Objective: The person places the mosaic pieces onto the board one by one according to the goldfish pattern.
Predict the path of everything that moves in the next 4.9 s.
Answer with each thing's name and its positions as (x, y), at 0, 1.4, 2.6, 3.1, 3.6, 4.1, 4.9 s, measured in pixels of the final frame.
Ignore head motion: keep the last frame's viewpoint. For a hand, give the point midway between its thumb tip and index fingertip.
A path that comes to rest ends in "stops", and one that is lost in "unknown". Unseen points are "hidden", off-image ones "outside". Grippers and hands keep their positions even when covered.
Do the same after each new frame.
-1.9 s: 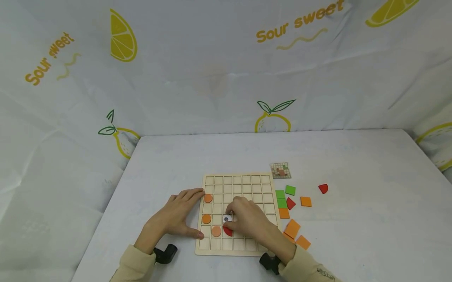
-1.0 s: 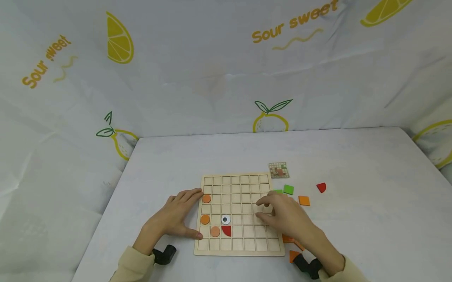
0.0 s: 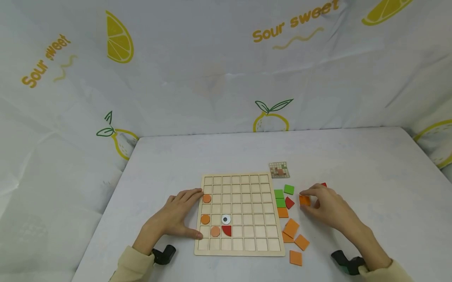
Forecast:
orange square tile: (304, 201) (291, 197) (233, 203) (227, 208) stops
right hand: (307, 204) (293, 201) (235, 205) (229, 211) (228, 210) (231, 209) (262, 205)

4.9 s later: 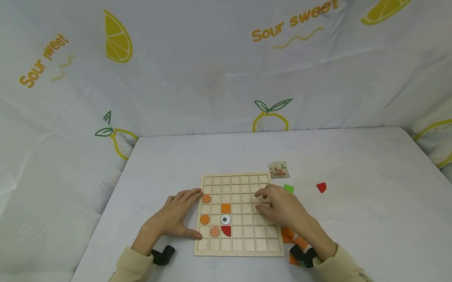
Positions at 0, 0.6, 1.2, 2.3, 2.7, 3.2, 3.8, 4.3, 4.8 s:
red quarter-circle tile: (288, 203) (288, 203) (290, 206) (286, 200) (266, 195) (238, 195) (226, 198) stops
right hand: (262, 205) (291, 207) (295, 210) (290, 205) (270, 200) (243, 198) (231, 201) stops

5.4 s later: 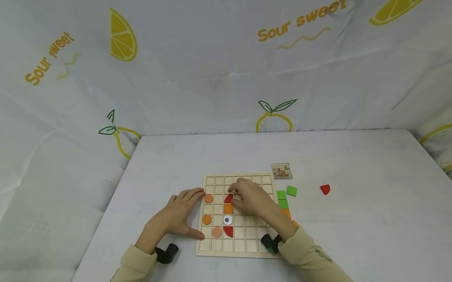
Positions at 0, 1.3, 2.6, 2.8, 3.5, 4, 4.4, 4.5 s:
orange square tile: (293, 231) (293, 231) (292, 230) (291, 226) (261, 212) (241, 208) stops
right hand: (236, 198) (288, 219) (296, 235) (294, 231) (265, 216) (246, 211) stops

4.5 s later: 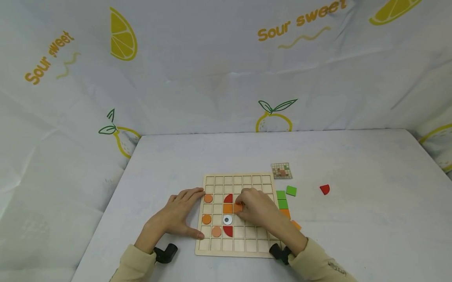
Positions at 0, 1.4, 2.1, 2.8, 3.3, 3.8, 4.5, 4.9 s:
orange square tile: (296, 225) (296, 225) (296, 225) (296, 225) (295, 228) (297, 228) (294, 223) (282, 220)
right hand: (243, 210) (244, 212) (263, 215) (292, 228) (296, 236) (301, 234) (295, 228) (283, 224)

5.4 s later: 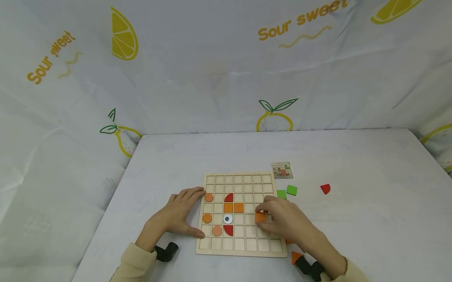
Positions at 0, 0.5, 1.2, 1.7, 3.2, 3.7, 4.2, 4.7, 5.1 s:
orange square tile: (261, 217) (243, 219) (240, 218) stops
orange square tile: (290, 237) (290, 237) (290, 237) (290, 237) (290, 237) (290, 236) (291, 233) (272, 228) (248, 230)
right hand: (262, 221) (246, 221) (241, 222) (242, 221) (288, 236) (292, 243) (293, 238) (273, 232) (250, 233)

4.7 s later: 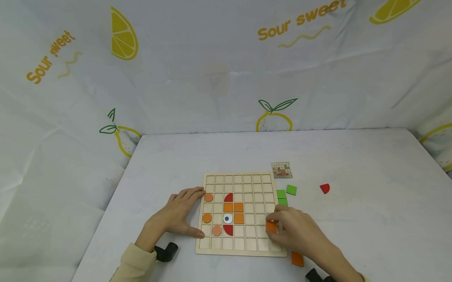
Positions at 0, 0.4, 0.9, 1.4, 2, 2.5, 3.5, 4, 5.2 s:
orange square tile: (271, 227) (248, 230) (240, 231) stops
right hand: (273, 232) (250, 233) (241, 234) (240, 234) (249, 234) (280, 234) (289, 220) (287, 220) (282, 216)

